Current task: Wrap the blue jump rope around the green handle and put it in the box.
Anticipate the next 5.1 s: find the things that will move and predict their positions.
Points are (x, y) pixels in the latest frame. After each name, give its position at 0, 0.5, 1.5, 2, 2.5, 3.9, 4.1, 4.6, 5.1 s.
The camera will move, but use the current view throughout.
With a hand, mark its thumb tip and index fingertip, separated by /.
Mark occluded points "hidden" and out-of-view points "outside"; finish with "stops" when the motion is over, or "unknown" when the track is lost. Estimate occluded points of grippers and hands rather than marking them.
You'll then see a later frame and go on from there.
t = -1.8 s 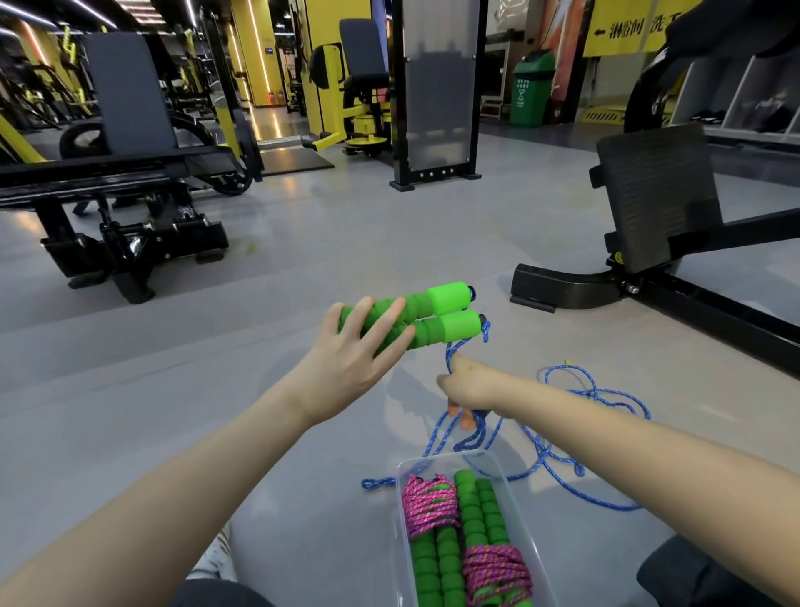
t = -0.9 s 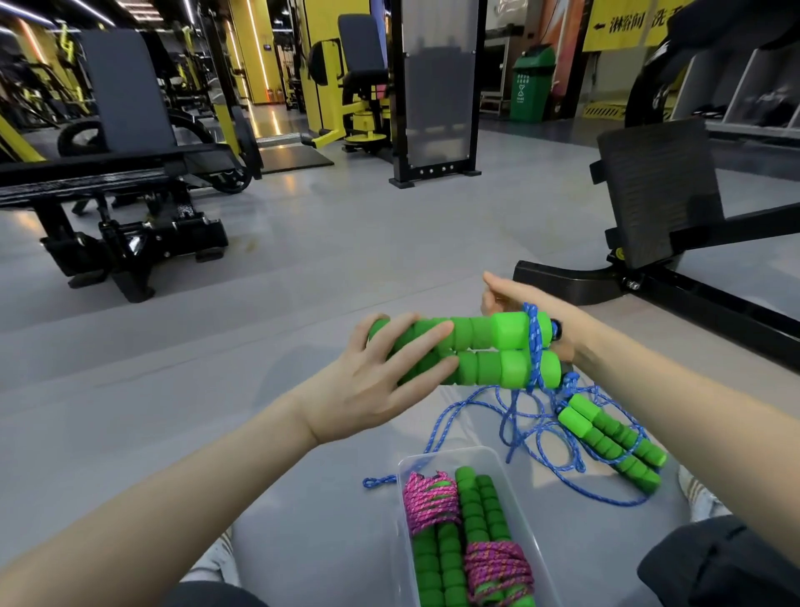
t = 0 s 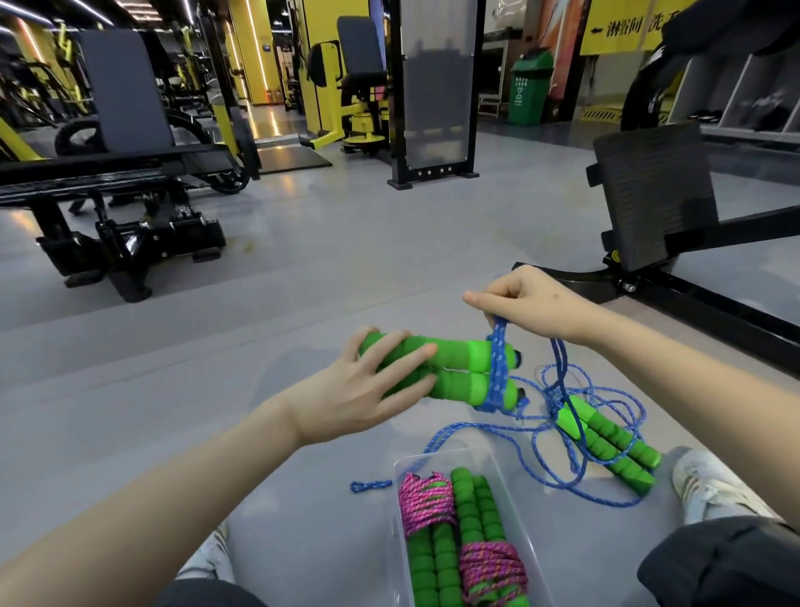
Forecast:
blue jump rope with green handles: (452, 370) (464, 310) (454, 371) (463, 297) (374, 269) (390, 313) (417, 359) (483, 348) (399, 288)
left hand: (395, 369)/(421, 361) (401, 328)/(429, 311) (396, 368)/(423, 360) (402, 319)/(431, 299) (328, 296)/(351, 276) (341, 332)/(366, 312) (367, 359)/(389, 352) (422, 357)/(450, 341) (339, 319)/(379, 287)
right hand: (460, 293)/(501, 325) (472, 323)/(474, 324) (460, 288)/(492, 332) (479, 308)/(477, 325) (439, 354)/(430, 355) (459, 355)/(462, 366) (470, 331)/(471, 339) (507, 336)/(505, 334) (463, 329)/(482, 357)

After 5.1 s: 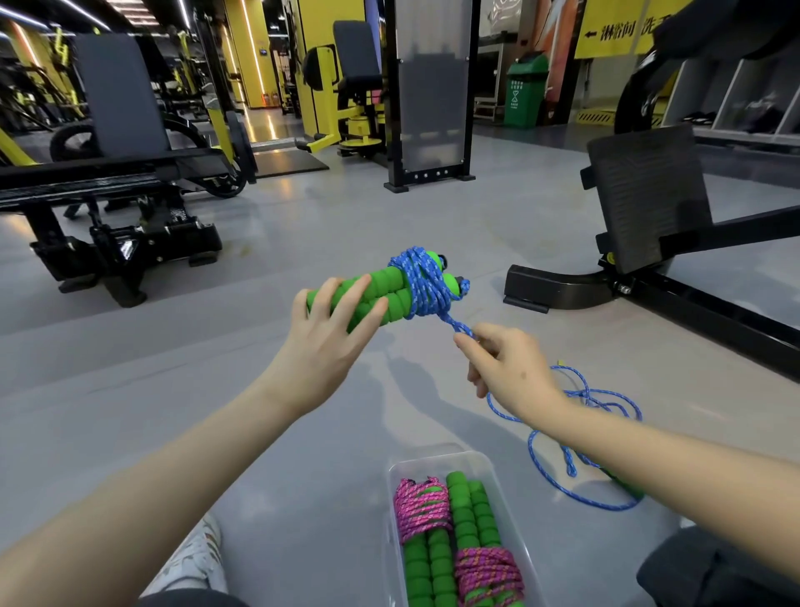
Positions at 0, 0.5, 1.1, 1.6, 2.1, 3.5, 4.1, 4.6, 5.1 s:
blue jump rope with green handles: (391, 293) (408, 323) (426, 335) (434, 343) (432, 344) (424, 541) (430, 553) (431, 552) (438, 550)
left hand: (332, 324)/(372, 292) (345, 349)/(386, 318) (372, 347)/(402, 329) (380, 354)/(407, 339) (386, 382)/(397, 329) (399, 517)/(446, 485) (417, 546)/(456, 507) outside/(448, 492) (469, 591)/(453, 476)
right hand: (456, 333)/(475, 362) (455, 320)/(467, 321) (464, 333)/(475, 266) (465, 348)/(460, 312) (469, 366)/(452, 333) (439, 575)/(418, 582) outside/(445, 506) outside/(438, 504) (472, 538)/(449, 510)

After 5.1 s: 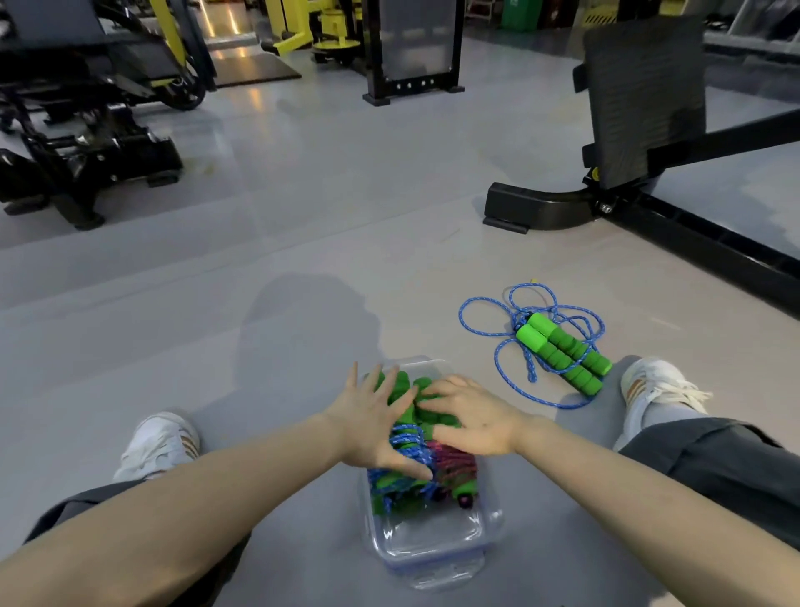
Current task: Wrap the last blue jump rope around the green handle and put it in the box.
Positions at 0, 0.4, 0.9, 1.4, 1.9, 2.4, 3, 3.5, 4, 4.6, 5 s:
blue jump rope with green handles: (561, 352) (565, 339) (556, 370) (492, 236) (412, 136) (404, 189) (419, 217) (417, 218) (402, 206) (264, 167) (286, 150)
left hand: (426, 471)/(417, 379) (506, 356)/(504, 320) (512, 374)/(491, 339) (494, 270)/(469, 213) (386, 193)/(400, 76) (366, 239)/(383, 159) (375, 257)/(405, 219) (370, 260)/(412, 220) (323, 238)/(391, 209) (229, 202)/(266, 173) (245, 192)/(287, 153)
right hand: (428, 428)/(412, 409) (533, 348)/(523, 327) (537, 378)/(555, 360) (469, 217)/(477, 225) (469, 87)/(448, 186) (437, 141)/(425, 164) (466, 162)/(461, 190) (475, 162)/(463, 190) (487, 153)/(428, 199) (513, 222)/(521, 240) (481, 216)/(492, 225)

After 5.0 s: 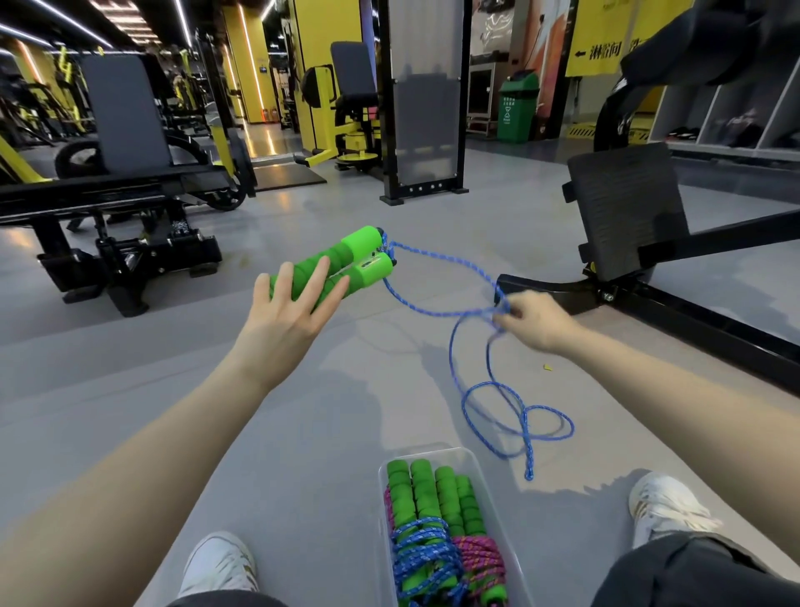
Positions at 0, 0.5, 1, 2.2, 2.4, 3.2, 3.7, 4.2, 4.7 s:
blue jump rope with green handles: (335, 270) (417, 287) (401, 312) (376, 296) (409, 344) (410, 296) (403, 323) (492, 363) (478, 305)
left hand: (300, 302)/(334, 271) (361, 314)/(407, 287) (355, 337)/(399, 314) (338, 317)/(378, 298) (368, 349)/(407, 342) (362, 316)/(404, 298) (363, 343)/(399, 324) (446, 370)/(478, 358) (427, 325)/(470, 311)
right hand: (494, 316)/(504, 323) (440, 328)/(436, 309) (443, 306)/(470, 339) (457, 319)/(461, 348) (458, 283)/(492, 323) (457, 334)/(442, 351) (444, 337)/(459, 357) (483, 261)/(495, 311) (482, 303)/(482, 309)

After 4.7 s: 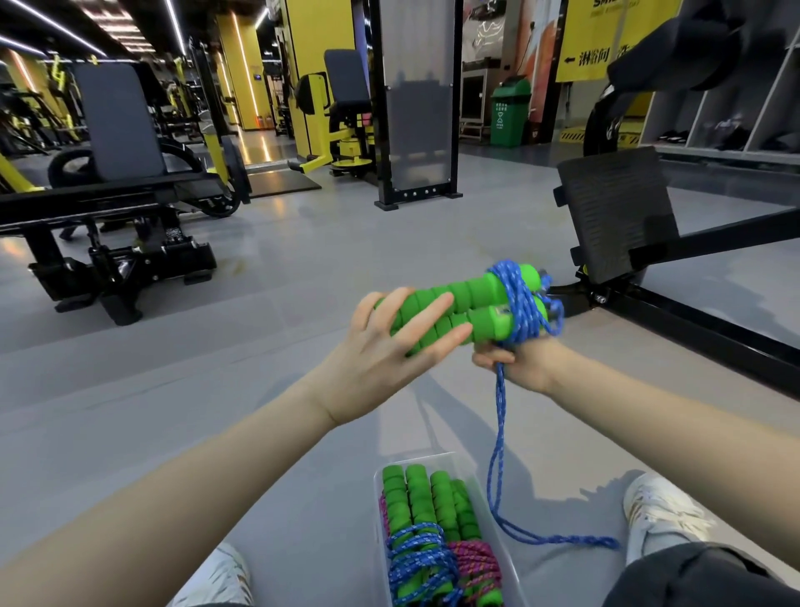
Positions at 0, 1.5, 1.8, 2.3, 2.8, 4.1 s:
blue jump rope with green handles: (469, 310) (397, 305) (373, 314) (484, 395) (465, 317) (428, 330)
left hand: (418, 331)/(460, 316) (348, 328)/(390, 305) (333, 339)/(371, 313) (435, 407)/(470, 397) (409, 327)/(450, 313) (375, 343)/(421, 325)
right hand: (474, 308)/(473, 314) (441, 336)/(437, 358) (431, 364)/(442, 375) (461, 302)/(511, 322) (490, 323)/(494, 326) (460, 334)/(463, 300)

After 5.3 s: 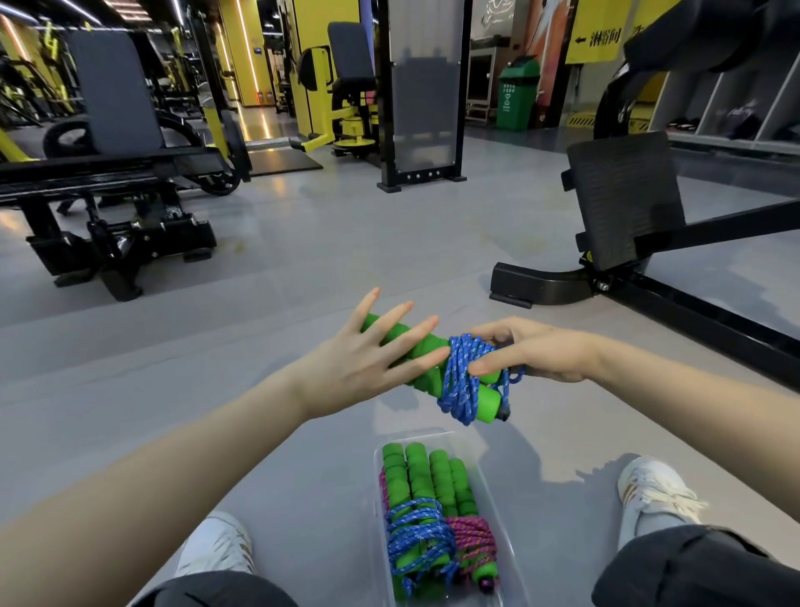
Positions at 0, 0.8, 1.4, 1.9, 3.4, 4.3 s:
blue jump rope with green handles: (438, 368) (458, 351) (458, 332) (467, 290) (431, 325) (451, 451)
left hand: (395, 352)/(436, 335) (396, 356)/(469, 321) (388, 367)/(458, 308) (411, 347)/(454, 263) (478, 327)/(443, 291) (456, 409)/(412, 399)
right hand: (466, 375)/(443, 360) (468, 335)/(455, 325) (510, 247)/(460, 293) (506, 233)/(471, 239) (462, 323)/(422, 269) (456, 408)/(441, 390)

